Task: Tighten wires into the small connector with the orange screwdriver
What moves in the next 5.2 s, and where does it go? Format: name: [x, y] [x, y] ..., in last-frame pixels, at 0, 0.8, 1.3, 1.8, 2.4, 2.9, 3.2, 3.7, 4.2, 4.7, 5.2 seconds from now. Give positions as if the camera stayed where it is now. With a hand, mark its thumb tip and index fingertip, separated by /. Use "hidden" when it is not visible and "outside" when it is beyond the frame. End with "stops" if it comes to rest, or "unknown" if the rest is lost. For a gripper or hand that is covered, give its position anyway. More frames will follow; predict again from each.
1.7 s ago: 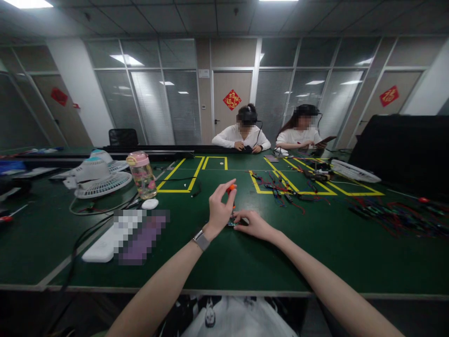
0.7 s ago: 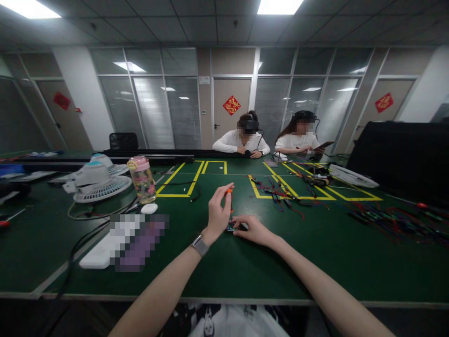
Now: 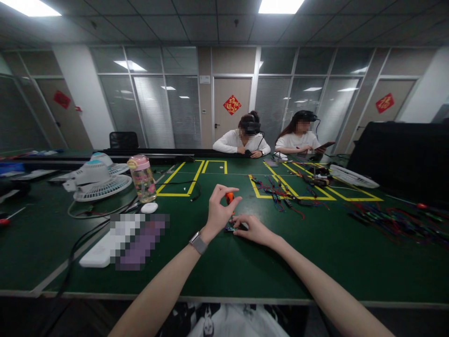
orange-handled screwdriver: [230, 201] [231, 200] [232, 199] [231, 199] [236, 208] hidden hidden hidden hidden [241, 198] [241, 195]
left hand: [239, 197]/[238, 190] [234, 193]/[238, 185] [236, 196]/[239, 186] [235, 195]/[238, 186] [243, 200]/[243, 189] [246, 197]/[252, 189] [251, 201]/[250, 197] [252, 201]/[251, 196] [249, 199]/[250, 195] [244, 198]/[246, 194] [247, 199]/[246, 194]

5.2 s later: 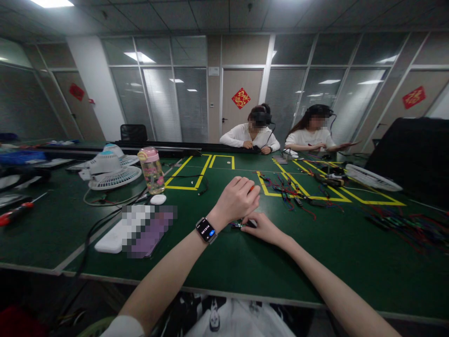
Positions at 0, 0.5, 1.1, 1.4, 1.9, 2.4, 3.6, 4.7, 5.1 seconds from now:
orange-handled screwdriver: [251, 192] [251, 192] [250, 193] [251, 198] [246, 197] [241, 199] stops
left hand: [259, 196]/[257, 191] [260, 198]/[256, 191] [257, 196]/[258, 188] [259, 198]/[258, 189] [251, 192]/[256, 190] [244, 187]/[247, 184] [246, 189]/[251, 185] [244, 187]/[252, 180] [244, 188]/[252, 184]

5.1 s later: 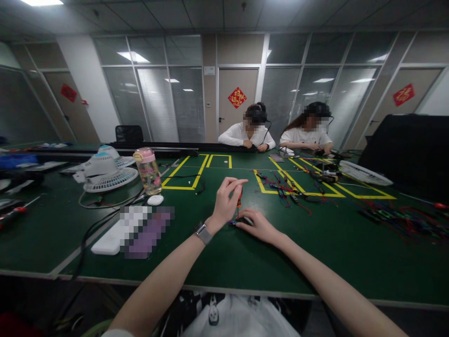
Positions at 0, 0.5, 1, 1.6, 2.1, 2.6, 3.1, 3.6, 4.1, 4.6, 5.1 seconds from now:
right hand: [236, 225]/[235, 222] [239, 217]/[236, 218] [240, 217]/[237, 218] [236, 214]/[236, 214] [243, 204]/[244, 194] [237, 201]/[242, 191] [233, 202]/[235, 197] [235, 204]/[237, 197] [237, 203]/[235, 200] [237, 207]/[236, 204] [240, 202]/[241, 197]

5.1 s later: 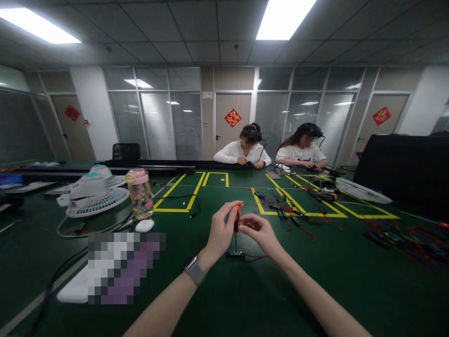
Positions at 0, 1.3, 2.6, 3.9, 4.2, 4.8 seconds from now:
left hand: [236, 208]/[244, 204] [236, 207]/[243, 207] [240, 211]/[245, 207] stops

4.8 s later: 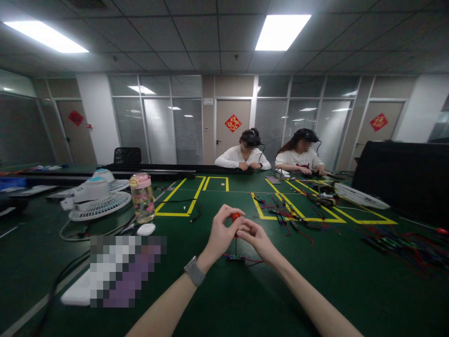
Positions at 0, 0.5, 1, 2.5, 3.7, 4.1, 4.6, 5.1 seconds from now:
right hand: [236, 233]/[234, 224] [236, 233]/[234, 224] [235, 235]/[234, 229] [234, 234]/[234, 233] [234, 236]/[234, 231] [233, 237]/[234, 229] [233, 237]/[232, 235] [233, 238]/[231, 234]

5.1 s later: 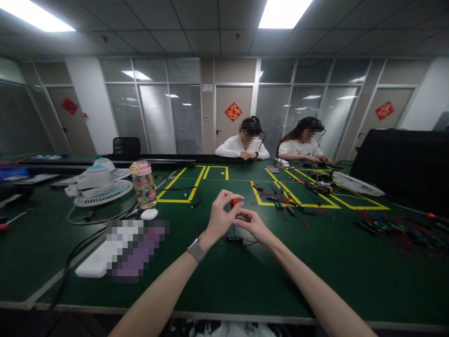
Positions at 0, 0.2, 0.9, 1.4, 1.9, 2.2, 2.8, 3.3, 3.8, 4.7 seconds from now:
left hand: [241, 202]/[244, 200] [236, 199]/[245, 194] [235, 198]/[242, 190] [236, 198]/[243, 189] [235, 198]/[242, 190] [234, 197]/[241, 192] [236, 199]/[243, 188] [237, 200]/[245, 190] [234, 198]/[242, 190] [233, 199]/[240, 189]
right hand: [232, 221]/[230, 217] [232, 239]/[229, 221] [236, 243]/[236, 240] stops

